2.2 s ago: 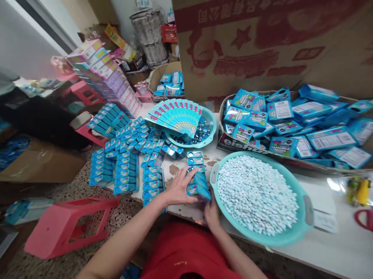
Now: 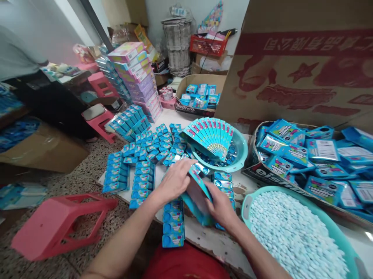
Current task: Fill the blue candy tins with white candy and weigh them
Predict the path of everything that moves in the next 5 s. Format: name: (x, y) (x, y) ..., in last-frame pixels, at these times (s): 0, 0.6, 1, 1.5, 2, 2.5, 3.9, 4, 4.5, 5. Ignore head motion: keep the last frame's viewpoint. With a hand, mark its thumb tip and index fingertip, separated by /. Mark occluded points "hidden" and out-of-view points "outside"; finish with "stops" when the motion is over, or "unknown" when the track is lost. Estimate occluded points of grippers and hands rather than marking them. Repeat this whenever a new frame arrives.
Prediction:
blue cardboard display tray: (198, 198) (221, 208) (222, 207) (222, 207) (222, 207) (222, 207) (223, 214) (222, 213) (223, 214) (222, 211)
blue candy tin: hidden (201, 169) (201, 169) (201, 170) (222, 176) (226, 183) (226, 175) stops
pair of blue candy tins: hidden (168, 172) (166, 172) (162, 173) (161, 174) (200, 191) (226, 190) stops
left hand: (184, 173)/(192, 163) (174, 178)/(165, 164) (170, 178)/(163, 163) (166, 178)/(160, 163) (162, 180)/(157, 162) (199, 201)/(202, 173) (186, 162)/(166, 155) (186, 164)/(169, 156) (181, 171)/(176, 155) (183, 172)/(180, 155)
right hand: (205, 194)/(200, 181) (226, 199)/(230, 188) (191, 171)/(192, 169) (191, 174)/(188, 172) (230, 181)/(224, 168) (230, 189)/(226, 167) (221, 196)/(227, 176) (221, 196)/(230, 176) stops

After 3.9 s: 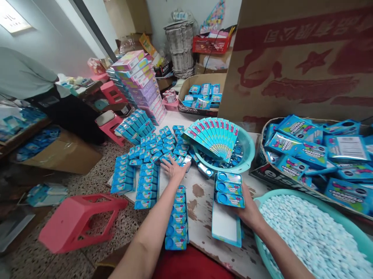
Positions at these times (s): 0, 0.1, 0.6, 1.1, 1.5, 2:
bunch of blue candy tins: (181, 161) (181, 161) (179, 167) (179, 167) (212, 209) (237, 226)
left hand: (189, 163)/(170, 157) (189, 165)/(173, 158) (185, 173)/(179, 156) (186, 174)/(183, 157) (205, 227)/(211, 181) (219, 236)/(245, 210)
right hand: (225, 199)/(232, 178) (225, 199)/(234, 177) (225, 199)/(234, 177) (228, 198)/(235, 177) (239, 239)/(239, 224) (242, 240)/(246, 223)

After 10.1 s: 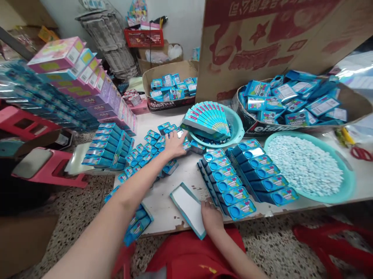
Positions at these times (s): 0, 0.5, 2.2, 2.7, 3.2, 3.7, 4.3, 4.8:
blue cardboard display tray: (189, 210) (193, 208) (189, 197) (188, 196) stops
bunch of blue candy tins: (181, 141) (193, 193) (183, 177) stops
bunch of blue candy tins: hidden (172, 131) hidden (196, 203) (200, 201) (195, 202) stops
left hand: (186, 150)/(186, 131) (191, 204)/(188, 174) unknown
right hand: (208, 207)/(202, 205) (206, 205)/(202, 206) (203, 203)/(199, 196) (205, 209)/(201, 199) (201, 217)/(202, 199) (192, 217)/(203, 193) (199, 215)/(202, 194) (203, 209)/(203, 195)

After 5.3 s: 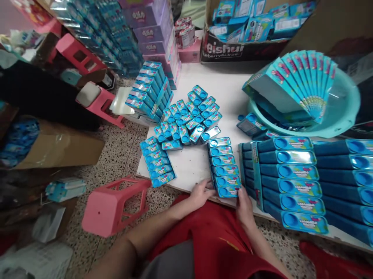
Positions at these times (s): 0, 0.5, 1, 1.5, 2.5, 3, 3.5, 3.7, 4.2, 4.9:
blue cardboard display tray: (224, 170) (225, 170) (228, 169) (239, 168) hidden hidden hidden hidden hidden hidden
blue cardboard display tray: hidden hidden hidden (289, 78) (227, 167) (225, 163) (227, 170) (228, 169) (237, 175) (235, 179)
bunch of blue candy tins: hidden hidden hidden hidden (208, 110) (210, 109) (213, 110) (224, 99) (238, 144) (233, 150)
left hand: (213, 192)/(212, 180) (230, 176)/(224, 154) (238, 158)/(235, 138) (265, 69)/(271, 64) (175, 129)/(171, 117) (221, 119)/(210, 99) (217, 118)/(223, 95) (225, 115)/(231, 75) (237, 164)/(256, 134) (242, 174)/(257, 145)
right hand: (239, 189)/(234, 180) (225, 192)/(245, 180) (215, 193)/(233, 176) (284, 99)/(318, 56) (223, 180)/(226, 164) (221, 177)/(226, 160) (224, 190)/(239, 170) (224, 190)/(252, 172) (227, 188)/(257, 173) (230, 190)/(252, 174)

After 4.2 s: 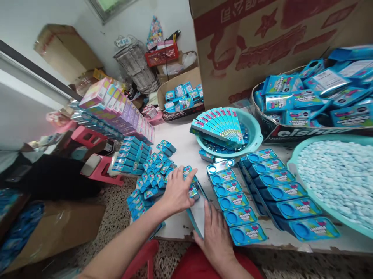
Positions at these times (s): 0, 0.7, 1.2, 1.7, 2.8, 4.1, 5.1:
blue candy tin: (180, 174) (180, 174) (180, 174) (182, 174) (193, 161) stops
bunch of blue candy tins: hidden hidden (164, 171) (164, 171) (172, 164) (150, 186) (203, 216)
left hand: (192, 197)/(196, 170) (202, 204)/(200, 177) (170, 180)/(165, 165) (177, 183)/(171, 169) (180, 164)/(176, 155) (151, 197)/(141, 172) (197, 213)/(200, 203)
right hand: (196, 222)/(206, 200) (198, 224)/(205, 202) (199, 224)/(202, 204) (197, 226)/(202, 206) (199, 225)/(201, 210) (203, 236)/(213, 211) (203, 232)/(215, 210)

